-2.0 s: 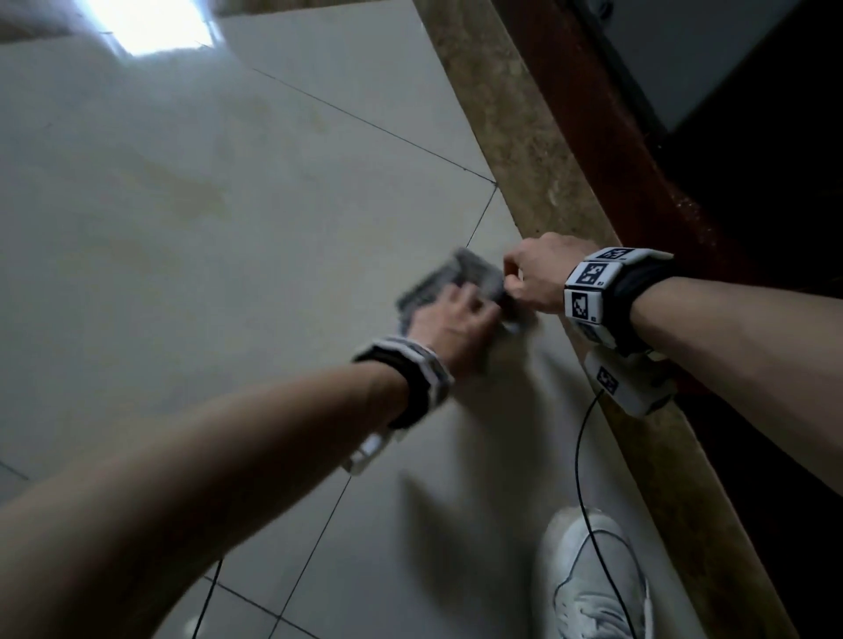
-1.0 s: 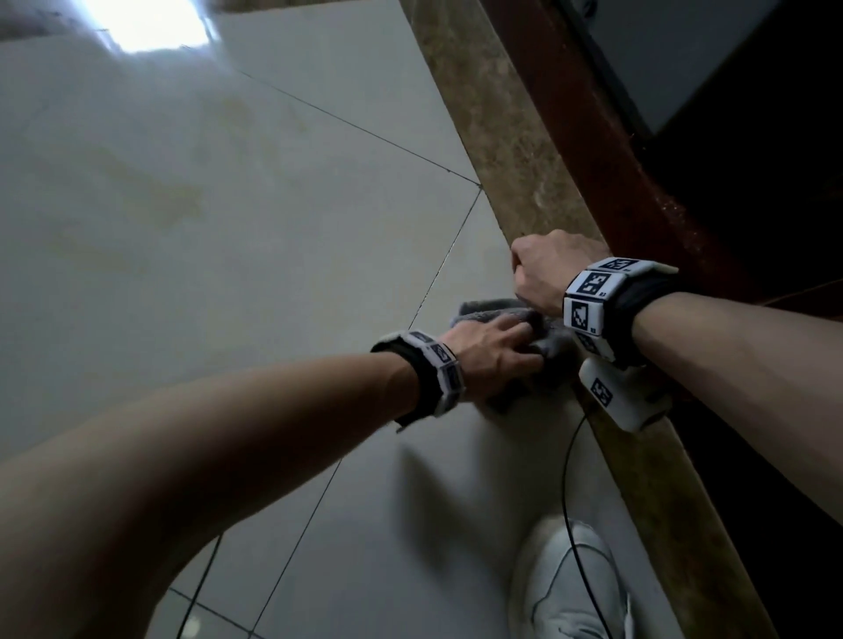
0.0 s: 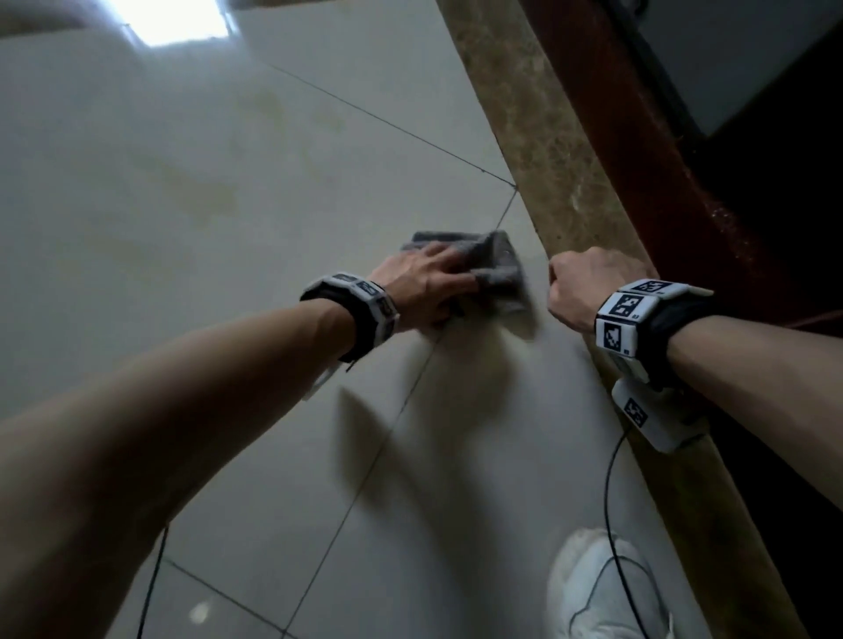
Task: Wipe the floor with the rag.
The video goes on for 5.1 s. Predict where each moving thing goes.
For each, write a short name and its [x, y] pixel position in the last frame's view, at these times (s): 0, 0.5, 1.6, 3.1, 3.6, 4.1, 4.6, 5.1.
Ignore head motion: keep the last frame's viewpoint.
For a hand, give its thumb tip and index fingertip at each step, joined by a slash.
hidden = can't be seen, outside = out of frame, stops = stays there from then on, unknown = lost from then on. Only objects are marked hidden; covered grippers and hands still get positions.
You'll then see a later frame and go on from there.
gray rag: [468, 270] [192, 255] [28, 307] outside [235, 319] [19, 260] [131, 180] [354, 203]
left hand: [449, 308]/[480, 285] [222, 274]/[219, 254] [102, 332]/[82, 307] outside [231, 372]/[248, 353] [112, 283]/[84, 273] [160, 228]/[153, 208] [367, 263]/[384, 253]
right hand: [561, 282]/[561, 281] [352, 284]/[359, 283] [106, 297]/[125, 292] [162, 276]/[183, 275] [160, 269]/[186, 264] [215, 260]/[229, 259] [342, 247]/[349, 247] [368, 214]/[372, 207]

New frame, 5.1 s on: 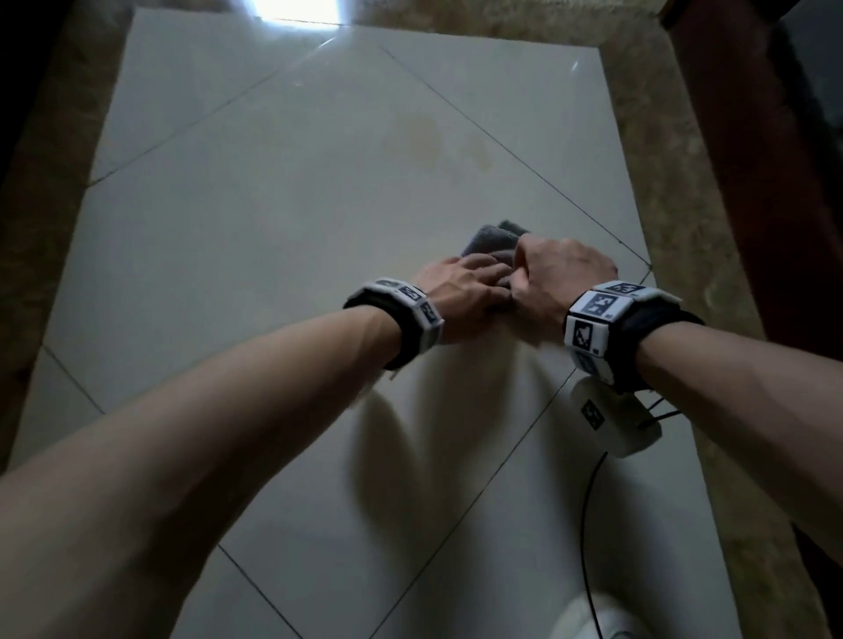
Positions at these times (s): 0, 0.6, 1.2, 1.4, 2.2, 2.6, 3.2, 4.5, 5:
gray rag: [498, 250] [533, 245] [455, 171] [612, 267] [564, 328] [304, 239] [267, 272] [244, 292] [252, 179]
left hand: [500, 315]/[508, 304] [535, 328]/[530, 303] [493, 237]/[469, 212] [604, 349]/[605, 321] [548, 410]/[553, 376] [297, 308]/[314, 273] [274, 319]/[289, 297] [155, 215]/[156, 211] [99, 221]/[99, 226]
right hand: [518, 269]/[520, 262] [561, 279]/[565, 273] [609, 320]/[603, 317] [639, 316]/[637, 313] [575, 298]/[572, 298] [430, 308]/[436, 305] [314, 276]/[325, 276] [247, 294]/[244, 266] [238, 200]/[237, 167]

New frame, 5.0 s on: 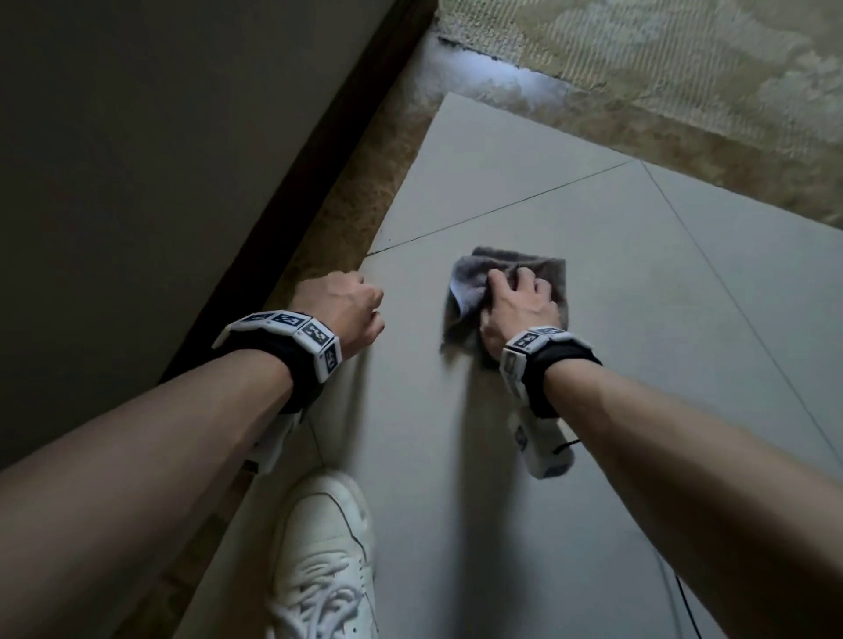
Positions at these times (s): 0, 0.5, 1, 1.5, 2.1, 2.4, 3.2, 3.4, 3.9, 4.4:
gray rag: [503, 296] [498, 288] [698, 351] [767, 428] [635, 369] [811, 385] [606, 275] [675, 272] [472, 246] [581, 194]
left hand: [382, 309]/[373, 303] [387, 297]/[380, 295] [565, 283]/[555, 281] [788, 389]/[779, 380] [736, 298]/[706, 288] [685, 273]/[659, 263] [588, 195]/[568, 190] [539, 176]/[520, 172] [515, 165]/[497, 162] [543, 143]/[526, 144]
right hand: [485, 313]/[491, 278] [466, 318]/[468, 267] [648, 357]/[678, 317] [718, 420]/[747, 379] [607, 383]/[610, 330] [757, 379]/[796, 344] [572, 290]/[586, 242] [630, 268]/[660, 232] [434, 254]/[437, 213] [531, 197]/[552, 161]

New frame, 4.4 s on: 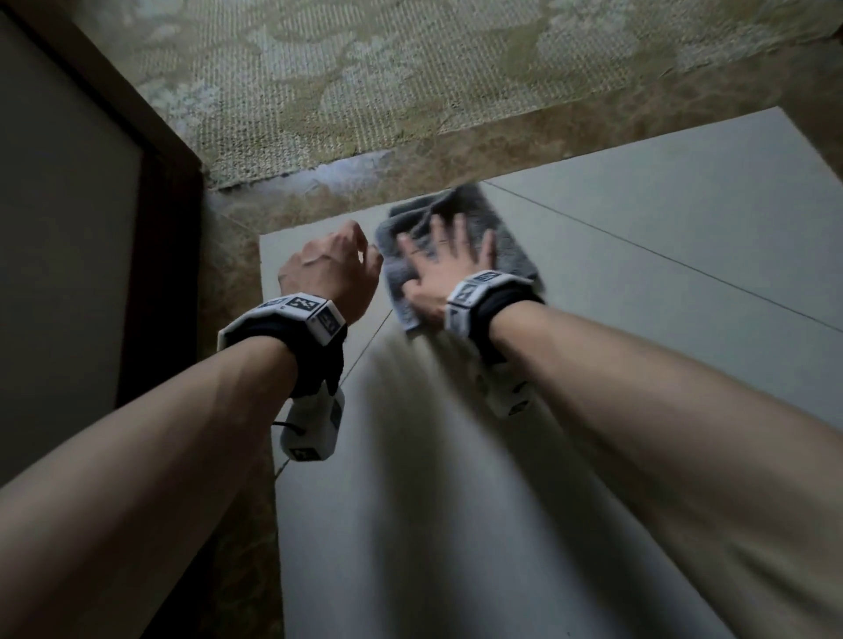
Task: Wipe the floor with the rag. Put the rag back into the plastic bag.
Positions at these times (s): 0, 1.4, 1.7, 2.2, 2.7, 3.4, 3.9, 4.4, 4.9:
gray rag: [450, 253] [497, 286] [678, 213] [766, 177] [565, 242] [601, 531] hidden hidden hidden
left hand: [375, 244]/[361, 250] [462, 246]/[441, 252] [461, 263]/[442, 271] [574, 313]/[552, 319] [560, 377]/[535, 380] [586, 493]/[554, 489] unknown
right hand: [405, 289]/[401, 239] [478, 327]/[449, 281] [638, 235]/[646, 188] [715, 195]/[724, 155] [540, 285]/[512, 238] [588, 621]/[554, 604] unknown

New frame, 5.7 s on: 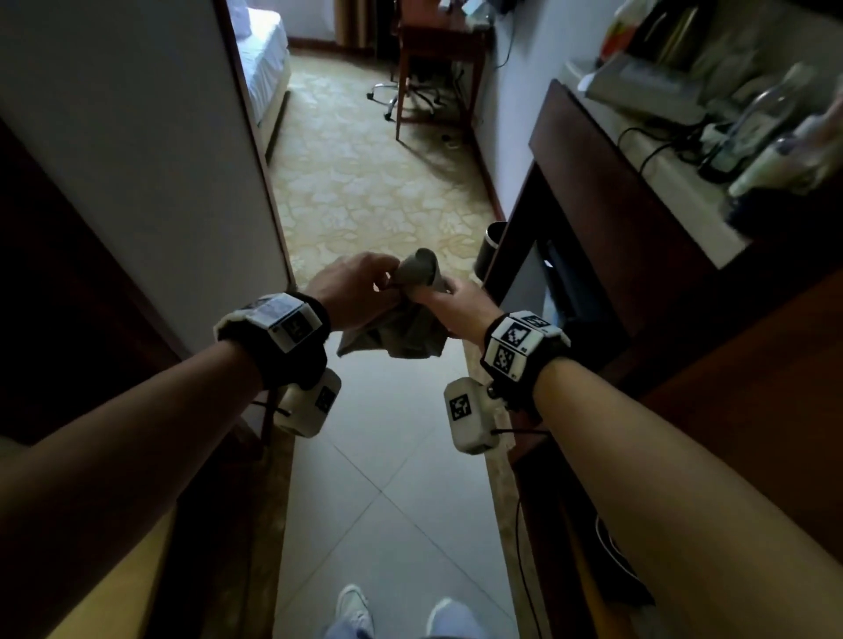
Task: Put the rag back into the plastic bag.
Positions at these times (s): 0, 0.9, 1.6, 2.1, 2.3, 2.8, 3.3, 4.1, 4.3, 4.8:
gray rag: [399, 316] outside hidden hidden hidden hidden hidden hidden hidden hidden
left hand: [400, 291]/[401, 288] [434, 589]/[431, 592] outside unknown
right hand: [402, 283]/[408, 290] outside/[431, 635] unknown

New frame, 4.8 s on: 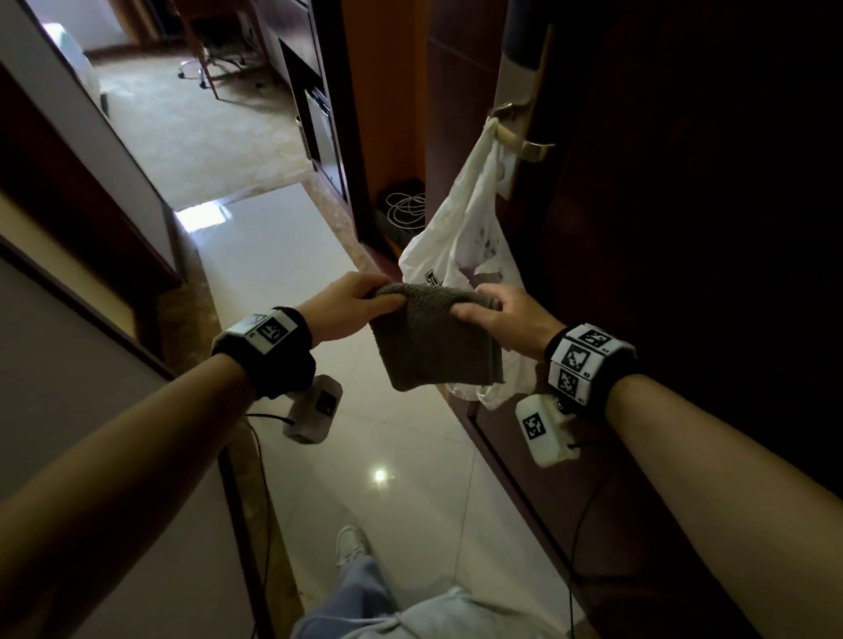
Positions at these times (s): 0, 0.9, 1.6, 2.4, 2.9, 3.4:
gray rag: [436, 336] [489, 360] [499, 354] [464, 298] [467, 316] [479, 313]
left hand: [405, 296]/[404, 307] [469, 356]/[466, 333] [498, 339]/[495, 318] [433, 305]/[431, 303] [429, 290]/[429, 294] [408, 302]/[404, 303]
right hand: [453, 307]/[458, 312] [501, 340]/[524, 302] [506, 344]/[494, 332] [468, 280]/[462, 279] [459, 273]/[459, 273] [457, 273]/[449, 274]

